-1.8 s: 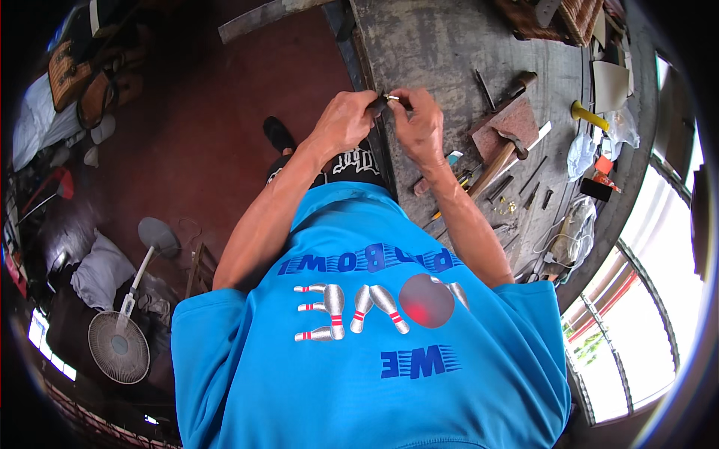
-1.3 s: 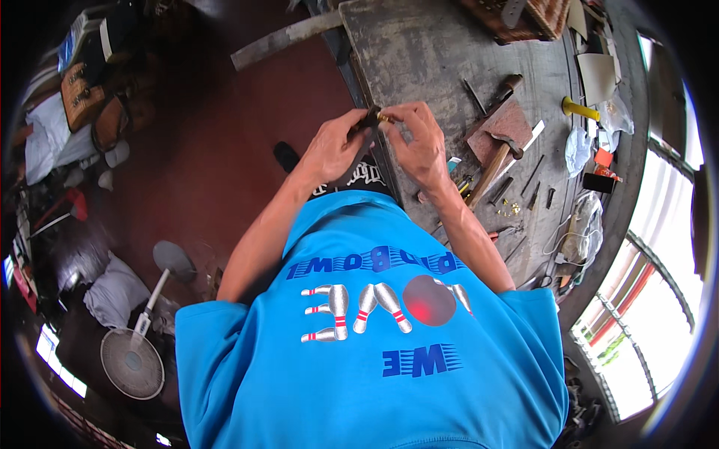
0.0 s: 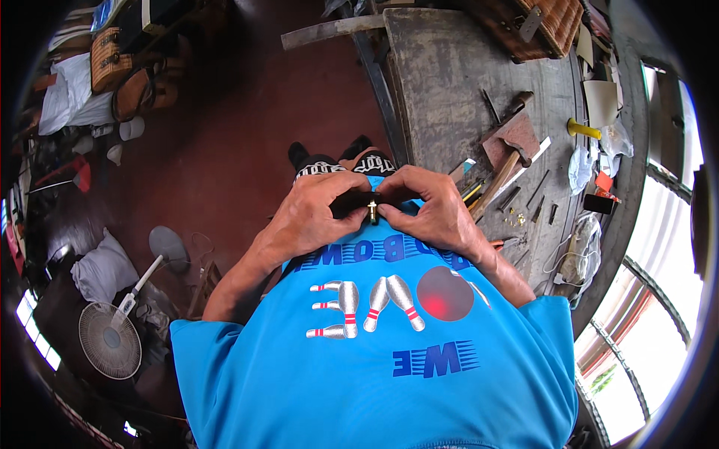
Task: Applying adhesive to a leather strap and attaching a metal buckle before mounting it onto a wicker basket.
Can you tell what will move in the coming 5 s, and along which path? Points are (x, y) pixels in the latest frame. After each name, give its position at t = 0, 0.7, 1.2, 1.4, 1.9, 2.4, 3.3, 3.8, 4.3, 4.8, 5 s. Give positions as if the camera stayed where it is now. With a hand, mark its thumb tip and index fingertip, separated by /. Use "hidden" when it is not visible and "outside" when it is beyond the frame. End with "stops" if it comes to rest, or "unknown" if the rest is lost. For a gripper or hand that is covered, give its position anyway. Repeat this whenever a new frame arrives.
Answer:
dark brown leather strap: (354, 201) (349, 212) (350, 200) (345, 178) (367, 156) (381, 157) (451, 180) (445, 192) (415, 128) (399, 152) (398, 152)
small brass buckle clasp: (373, 211) (366, 219) (370, 204) (366, 180) (398, 151) (432, 122) (454, 127) hidden hidden hidden hidden
left hand: (362, 213)/(366, 192) (357, 220)/(360, 202) (357, 208)/(357, 186) (357, 192)/(350, 168) (375, 174)/(373, 146) (414, 120)/(412, 101) (430, 98)/(435, 103) (424, 114)/(425, 122) (403, 101)/(403, 103) (393, 118)/(390, 121) (396, 119)/(392, 121)
right hand: (387, 209)/(382, 191) (379, 219)/(376, 202) (380, 203)/(373, 178) (388, 193)/(388, 165) (395, 162)/(392, 146) (421, 131)/(428, 109) (443, 124)/(447, 98) (433, 135)/(436, 119) (433, 109)/(428, 94) (403, 125)/(405, 122) (405, 125)/(407, 124)

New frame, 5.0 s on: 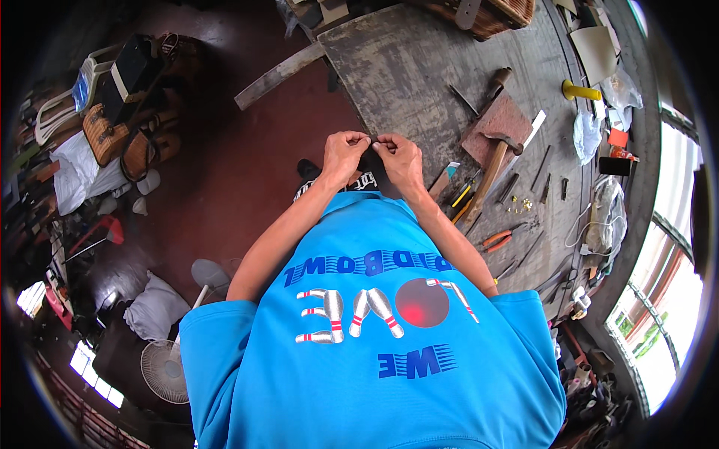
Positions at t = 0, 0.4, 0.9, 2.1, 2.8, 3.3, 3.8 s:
left hand: (368, 139)/(367, 140) (368, 139)/(365, 140) (376, 158)/(373, 154) (380, 159)/(376, 155) (376, 153)/(372, 149) (376, 153)/(373, 151) (375, 157)/(372, 155)
right hand: (378, 144)/(382, 139) (379, 144)/(384, 141) (386, 163)/(390, 156) (388, 166)/(393, 159) (385, 156)/(388, 154) stops

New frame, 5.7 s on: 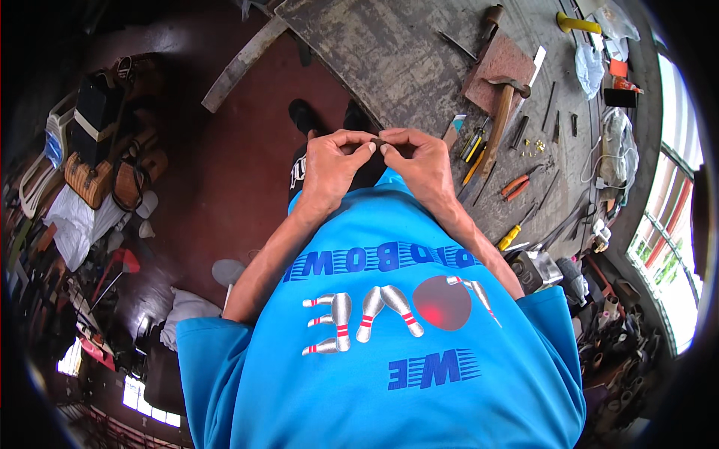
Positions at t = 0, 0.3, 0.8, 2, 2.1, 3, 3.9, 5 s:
dark brown leather strap: (370, 169) (374, 170) (382, 163) (379, 154) (379, 155) (381, 153) (387, 115) (445, 155)
small brass buckle clasp: hidden hidden hidden hidden hidden hidden (416, 105) (427, 141)
left hand: (373, 146)/(375, 139) (378, 145)/(380, 138) (383, 137)/(380, 128) (389, 119)/(387, 116) (389, 119)/(387, 117) (389, 119)/(387, 114) (389, 124)/(394, 94) (428, 164)/(435, 120)
right hand: (386, 148)/(386, 139) (388, 148)/(389, 139) (395, 139)/(393, 133) (396, 118)/(395, 114) (397, 119)/(395, 114) (399, 120)/(397, 116) (417, 128)/(439, 84) (452, 159)/(475, 130)

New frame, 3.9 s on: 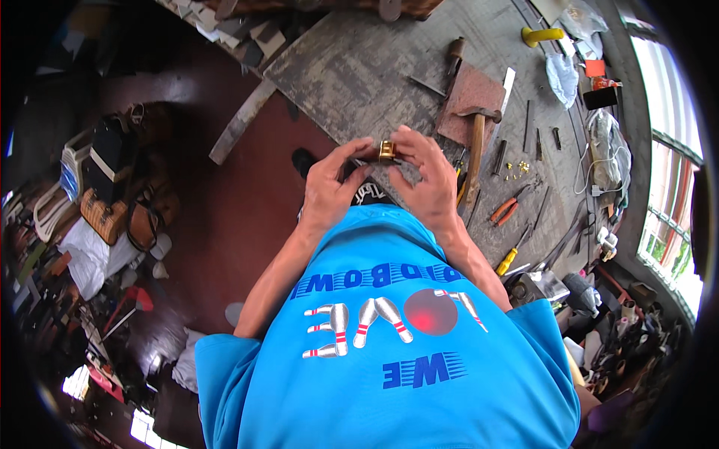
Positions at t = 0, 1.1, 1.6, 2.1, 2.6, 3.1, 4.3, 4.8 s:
dark brown leather strap: (362, 161) (404, 190) (416, 197) (408, 184) (399, 167) (396, 173) (376, 179) (374, 196)
small brass buckle clasp: (386, 149) (387, 180) (395, 198) (391, 180) (387, 167) (386, 173) (398, 182) (392, 206)
left hand: (366, 169)/(368, 141) (389, 200)/(394, 162) (399, 216)/(400, 184) (399, 197)/(400, 164) (398, 176)/(395, 150) (394, 183)/(394, 157) (394, 201)/(390, 160) (380, 204)/(386, 178)
right hand: (390, 169)/(401, 128) (414, 193)/(425, 165) (404, 213)/(408, 171) (403, 197)/(408, 153) (405, 182)/(406, 135) (404, 183)/(410, 144) (411, 178)/(405, 159) (408, 207)/(405, 180)

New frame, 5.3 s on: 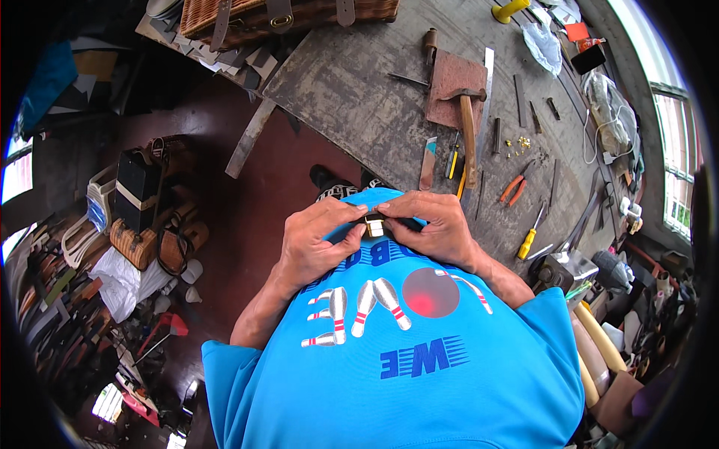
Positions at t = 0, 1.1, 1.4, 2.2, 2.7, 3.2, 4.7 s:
dark brown leather strap: (355, 222) (356, 216) (371, 197) (360, 133) (337, 136) (335, 143) (334, 147)
left hand: (362, 227)/(365, 209) (364, 222)/(364, 205) (360, 213)/(364, 197) (364, 170)/(368, 163) (363, 145)/(361, 144) (365, 150)/(360, 155) (364, 153)/(364, 157)
right hand: (393, 225)/(384, 211) (391, 217)/(386, 206) (385, 214)/(380, 182) (388, 189)/(383, 181) (376, 146)/(376, 143) (376, 151)/(375, 151) (376, 157)/(374, 154)

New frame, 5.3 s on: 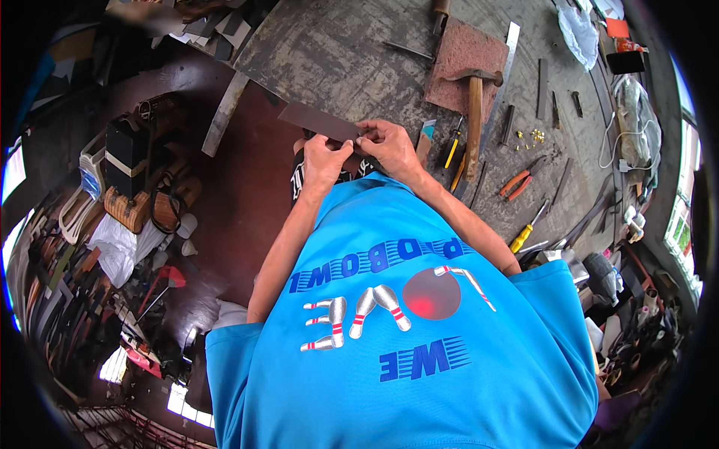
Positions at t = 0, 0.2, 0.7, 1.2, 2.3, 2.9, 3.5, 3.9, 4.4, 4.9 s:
dark brown leather strap: (320, 122) (323, 118) (327, 113) (329, 113) (323, 111) (322, 107) (325, 105) (310, 98) (312, 126) (293, 118)
left hand: (354, 141)/(351, 135) (351, 139)/(347, 132) (352, 139)/(346, 141) (354, 133)/(349, 136) (353, 131)/(353, 132) (355, 128)/(350, 132) (359, 126)/(352, 134) (345, 119)/(337, 120) (362, 145)/(361, 129) (344, 130)/(362, 117)
right hand: (362, 140)/(360, 129) (363, 138)/(365, 123) (361, 136)/(364, 124) (370, 133)/(367, 124) (365, 130)/(365, 125) (365, 126)/(365, 118) (366, 124)/(365, 116) (365, 128)/(366, 115) (379, 137)/(378, 131) (384, 155)/(389, 139)

